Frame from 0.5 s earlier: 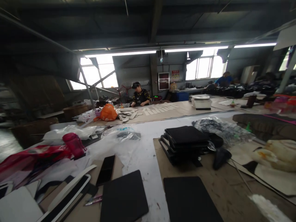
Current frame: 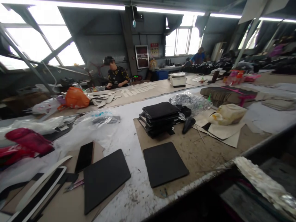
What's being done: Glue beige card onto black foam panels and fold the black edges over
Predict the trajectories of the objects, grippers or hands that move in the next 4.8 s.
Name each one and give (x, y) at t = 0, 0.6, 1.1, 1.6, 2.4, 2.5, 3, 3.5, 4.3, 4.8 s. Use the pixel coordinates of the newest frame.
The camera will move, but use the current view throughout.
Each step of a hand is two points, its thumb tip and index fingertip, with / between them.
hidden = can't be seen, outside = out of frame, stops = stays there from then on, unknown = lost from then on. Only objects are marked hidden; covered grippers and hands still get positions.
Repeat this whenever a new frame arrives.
yellow-handled glue brush: hidden (167, 154) (157, 150) (155, 150) (168, 168) (171, 168) (193, 163) (188, 143) (191, 152) (199, 159)

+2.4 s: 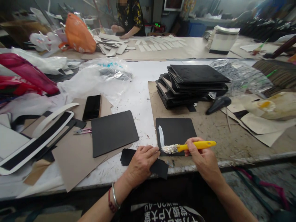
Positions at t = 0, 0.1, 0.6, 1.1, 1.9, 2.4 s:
yellow-handled glue brush: (188, 147) (193, 148) (223, 150) (225, 127) (223, 138) (237, 150)
right hand: (187, 140)/(187, 143) (193, 141)/(192, 145) (223, 144)/(220, 147) (224, 123)/(221, 125) (222, 133)/(219, 137) (235, 145)/(231, 149)

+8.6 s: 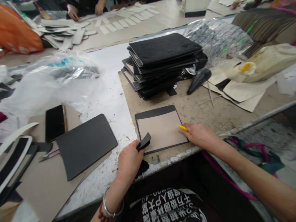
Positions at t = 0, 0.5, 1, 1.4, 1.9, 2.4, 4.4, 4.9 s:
bunch of black fabric strips: (141, 154) (141, 154) (143, 155) (141, 156) (141, 154) (141, 155) (138, 152) (135, 159)
left hand: (143, 145)/(143, 148) (143, 145)/(142, 149) (143, 145)/(143, 149) (143, 146)/(143, 148) (143, 145)/(142, 148) (144, 144)/(142, 147) (147, 155)/(153, 137) unknown
right hand: (180, 129)/(184, 130) (180, 130)/(184, 130) (180, 130)/(185, 130) (180, 129)/(184, 130) (180, 129)/(185, 130) (180, 129)/(184, 129) (182, 126)/(173, 124) (187, 125)/(178, 126)

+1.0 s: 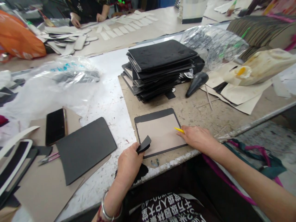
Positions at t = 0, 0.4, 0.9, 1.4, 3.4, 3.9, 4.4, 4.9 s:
yellow-handled glue brush: (183, 132) (184, 131) (183, 131) (183, 130) (180, 131) (187, 133) (226, 131) (211, 142)
bunch of black fabric strips: (141, 158) (139, 159) (140, 158) (139, 158) (136, 156) (133, 163) (130, 171) (126, 180)
left hand: (142, 148)/(141, 152) (141, 149)/(142, 151) (141, 149)/(141, 151) (143, 148)/(141, 150) (145, 158)/(151, 140) unknown
right hand: (178, 132)/(183, 133) (178, 132)/(182, 132) (178, 132)/(183, 133) (178, 132)/(182, 132) (180, 129)/(171, 126) (185, 128)/(176, 129) (211, 127)/(209, 127) (210, 134)/(203, 135)

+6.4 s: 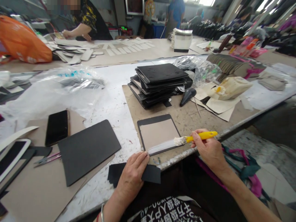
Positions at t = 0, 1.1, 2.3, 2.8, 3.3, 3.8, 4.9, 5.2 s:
yellow-handled glue brush: (195, 138) (172, 146) (229, 153) (204, 159) (195, 134) (173, 141) (173, 155) (169, 155)
bunch of black fabric strips: (134, 174) (134, 174) (130, 173) (156, 175) (150, 172) (147, 171) (149, 172) (149, 172)
left hand: (138, 169)/(150, 157) (141, 167)/(150, 157) (138, 166)/(144, 157) (168, 176)/(169, 176) (137, 178)/(149, 157) (144, 172)/(151, 161) (143, 145)/(158, 175) (146, 145)/(160, 170)
right hand: (192, 133)/(193, 135) (169, 141)/(169, 143) (223, 143)/(215, 149) (194, 150)/(190, 155) (191, 127)/(185, 132) (171, 130)/(163, 138) (162, 154)/(161, 152) (154, 157)/(158, 158)

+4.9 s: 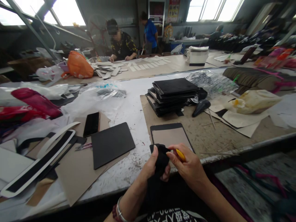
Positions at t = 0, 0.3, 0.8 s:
yellow-handled glue brush: (180, 155) (177, 156) (185, 148)
bunch of black fabric strips: (158, 166) (159, 167) (145, 173)
left hand: (155, 144)/(167, 172) (157, 144)/(169, 169) (158, 164)/(159, 172)
right hand: (170, 152)/(170, 151) (164, 154)/(167, 157) (175, 145)/(178, 150)

